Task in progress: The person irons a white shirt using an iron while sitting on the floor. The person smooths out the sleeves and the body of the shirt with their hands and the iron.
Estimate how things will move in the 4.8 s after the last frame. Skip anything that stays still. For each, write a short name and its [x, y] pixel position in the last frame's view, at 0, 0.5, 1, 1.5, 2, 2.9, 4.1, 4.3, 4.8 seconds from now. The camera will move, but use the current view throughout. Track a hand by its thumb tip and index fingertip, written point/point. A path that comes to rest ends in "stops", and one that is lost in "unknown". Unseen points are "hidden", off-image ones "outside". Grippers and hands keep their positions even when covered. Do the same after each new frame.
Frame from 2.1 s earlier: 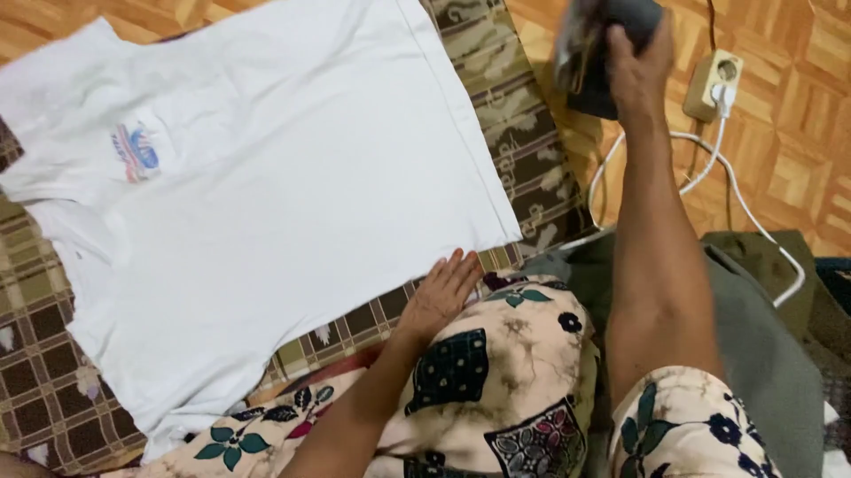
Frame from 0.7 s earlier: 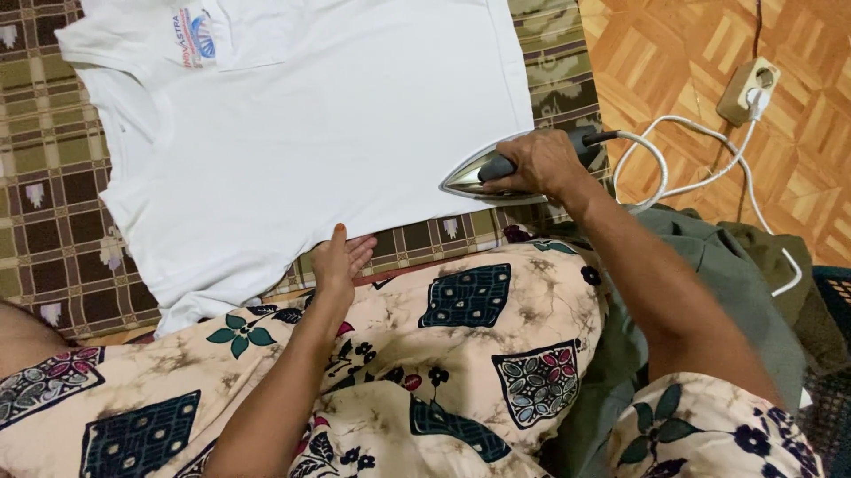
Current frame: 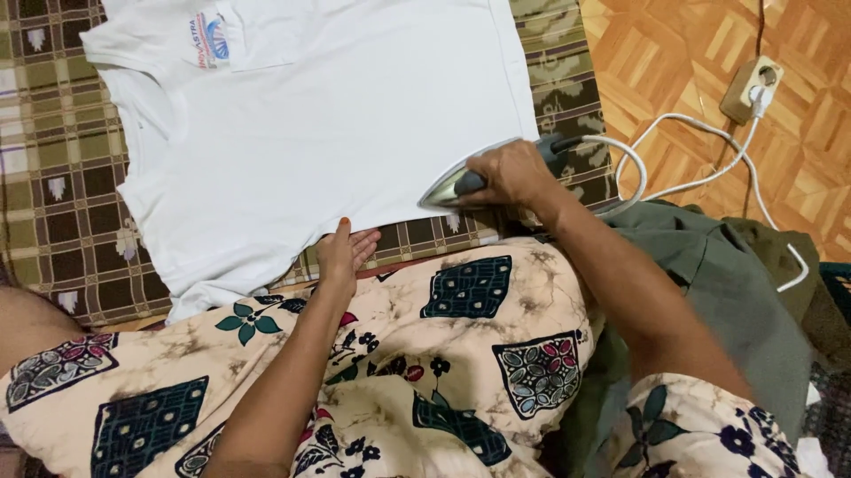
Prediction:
grey corded clothes iron: [495, 178] [537, 152] [500, 99] [458, 151] [422, 82] [405, 176] [384, 220] [379, 216] [359, 173]
white T-shirt with chest logo: [319, 122] [319, 122] [319, 122] [319, 122] [319, 122] [319, 122] [339, 116] [336, 110] [334, 109]
left hand: [343, 217]/[353, 228] [340, 214]/[353, 225] [342, 215]/[358, 229] [342, 215]/[358, 229] [162, 252]/[146, 248] [160, 265]/[143, 268] [266, 282]/[267, 282] [263, 283]/[267, 284] [269, 288]/[269, 289]
right hand: [464, 205]/[480, 178] [498, 160]/[526, 140] [458, 93]/[492, 75] [431, 167]/[447, 142] [383, 80]/[413, 58] [371, 187]/[393, 161] [358, 249]/[371, 222] [350, 238]/[367, 218] [325, 186]/[341, 158]

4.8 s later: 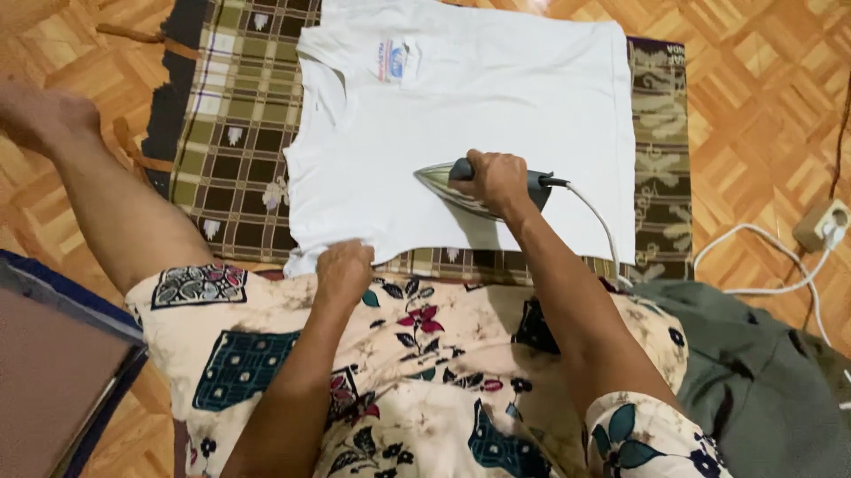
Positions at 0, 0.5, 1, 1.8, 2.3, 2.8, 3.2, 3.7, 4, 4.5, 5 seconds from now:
grey corded clothes iron: [485, 187] [484, 145] [428, 135] [380, 99] [384, 120] [373, 103] [403, 155] [353, 145] [354, 150] [364, 158] [453, 185]
left hand: [365, 264]/[364, 265] [300, 205]/[283, 201] [304, 173]/[295, 180] [294, 172]/[291, 180] [298, 173]/[295, 180] [298, 172]/[294, 180] [304, 175]/[300, 179] [321, 204]/[312, 209] [310, 222]/[301, 226] [313, 234]/[306, 240] [324, 245]/[313, 259]
right hand: [454, 189]/[474, 171] [457, 140]/[475, 131] [400, 140]/[419, 122] [343, 94]/[364, 79] [357, 126]/[375, 109] [338, 102]/[363, 87] [374, 163]/[393, 141] [330, 161]/[342, 139] [327, 163]/[340, 143] [333, 170]/[348, 150] [424, 191]/[440, 172]

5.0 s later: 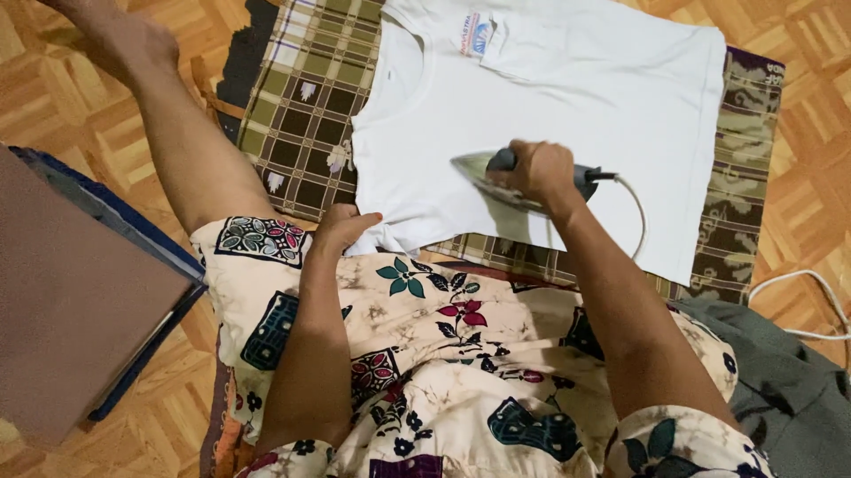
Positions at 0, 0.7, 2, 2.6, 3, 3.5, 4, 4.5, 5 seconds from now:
grey corded clothes iron: [523, 178] [457, 184] [430, 149] [449, 144] [459, 145] [428, 146] [425, 139] [448, 141] [432, 174]
left hand: [379, 217]/[365, 229] [364, 218]/[355, 230] [346, 202]/[343, 213] [323, 157]/[330, 170] [353, 125]/[357, 133] [350, 114]/[352, 117] [351, 112]/[350, 113] [352, 117]/[352, 119] [350, 117]/[348, 126]
right hand: [493, 180]/[511, 162] [425, 200]/[444, 178] [404, 166]/[420, 145] [417, 148]/[437, 130] [427, 148]/[449, 132] [399, 160]/[414, 140] [394, 152]/[413, 134] [411, 145]/[436, 129] [396, 181]/[420, 167]

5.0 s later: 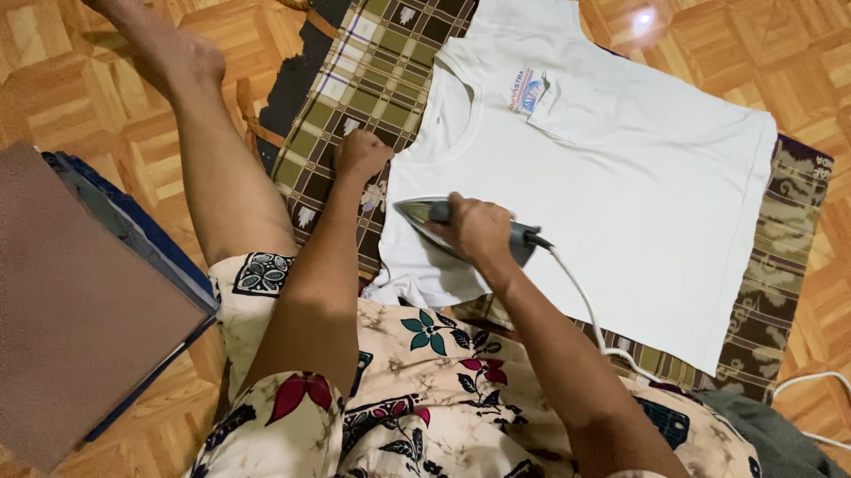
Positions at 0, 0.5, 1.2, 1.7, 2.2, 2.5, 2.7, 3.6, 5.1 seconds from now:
grey corded clothes iron: [467, 231] [502, 231] [474, 226] [456, 229] [574, 263] [541, 273] [526, 267] [663, 302] [783, 291]
white T-shirt with chest logo: [566, 179] [566, 179] [566, 179] [566, 179] [566, 179] [566, 179] [566, 179] [548, 183] [613, 161]
left hand: [388, 155]/[384, 165] [393, 227]/[376, 250] [383, 245]/[379, 250] [379, 247]/[377, 251] [401, 265]/[380, 274] [395, 263]/[376, 275] [426, 275]/[391, 293] [387, 278]/[368, 270] [488, 257]/[488, 249]
right hand: [429, 233]/[455, 221] [466, 229]/[492, 217] [442, 226]/[461, 211] [423, 232]/[440, 215] [539, 254]/[567, 243] [502, 279]/[529, 262] [488, 273]/[512, 254] [626, 282]/[658, 279] [807, 266]/[826, 297]

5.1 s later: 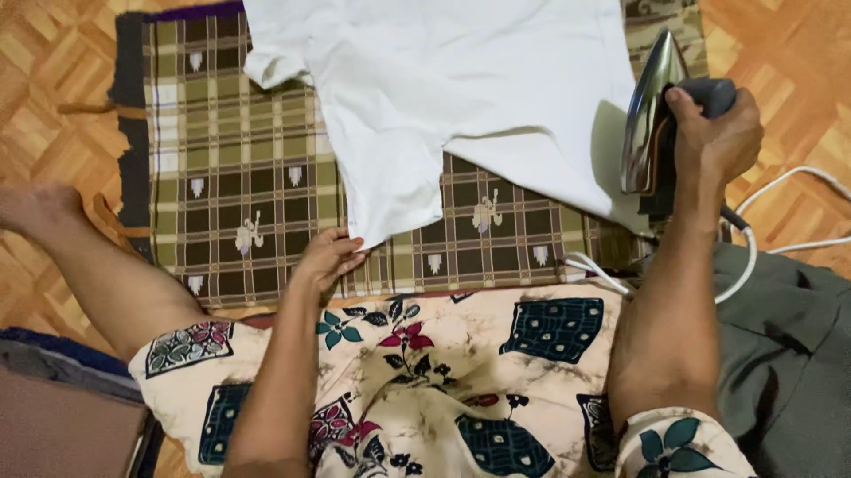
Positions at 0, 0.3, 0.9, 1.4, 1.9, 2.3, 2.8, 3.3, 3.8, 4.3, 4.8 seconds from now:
grey corded clothes iron: [668, 126] [657, 126] [650, 122] [629, 120] [447, 200] [446, 204] [425, 186] [404, 180] [409, 199] [380, 175] [375, 175]
left hand: [359, 245]/[360, 236] [351, 238]/[335, 217] [442, 218]/[447, 208] [403, 237]/[433, 218] [305, 242]/[298, 229] [302, 185]/[295, 178] [343, 126]/[334, 121] [309, 139]/[318, 145] [361, 233]/[358, 234] stops
right hand: [675, 89]/[711, 110] [663, 91]/[705, 108] [650, 88]/[697, 111] [624, 93]/[665, 95] [422, 219]/[427, 191] [419, 205]/[436, 184] [389, 179]/[417, 162] [368, 177]/[393, 160] [372, 204]/[397, 183] [344, 170]/[369, 153] [339, 174]/[364, 156]

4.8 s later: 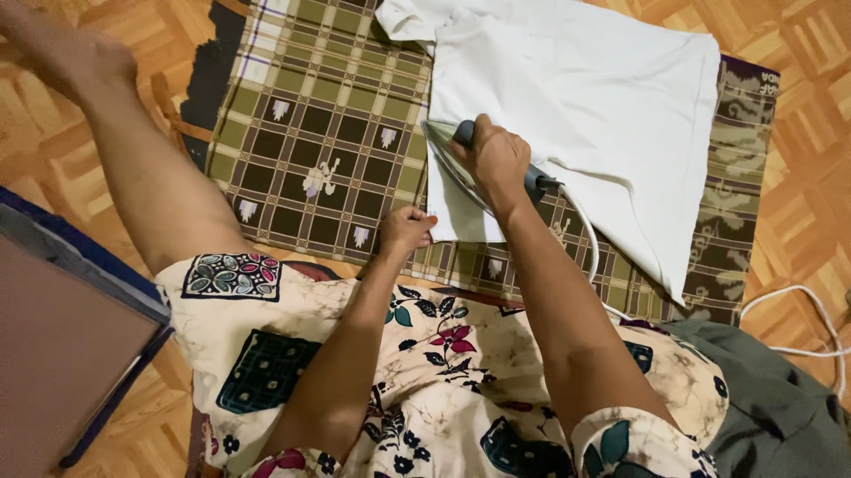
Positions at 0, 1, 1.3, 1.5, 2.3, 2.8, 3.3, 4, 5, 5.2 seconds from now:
grey corded clothes iron: [481, 163] [490, 194] [484, 171] [490, 188] [500, 241] [525, 224] [544, 228] [582, 245] [505, 207] [501, 205]
left hand: [434, 217]/[425, 219] [428, 248]/[427, 248] [429, 247]/[425, 245] [428, 246]/[425, 244] [389, 236]/[388, 227] [401, 233]/[399, 222] [444, 230]/[425, 229] [420, 245]/[409, 247] [419, 226]/[411, 226] [429, 235]/[406, 226]
right hand: [447, 149]/[477, 141] [451, 189]/[480, 175] [446, 162]/[475, 153] [453, 187]/[479, 173] [472, 249]/[489, 232] [488, 209]/[514, 205] [518, 196]/[550, 204] [549, 212]/[588, 220] [476, 190]/[501, 189] [471, 186]/[496, 179]

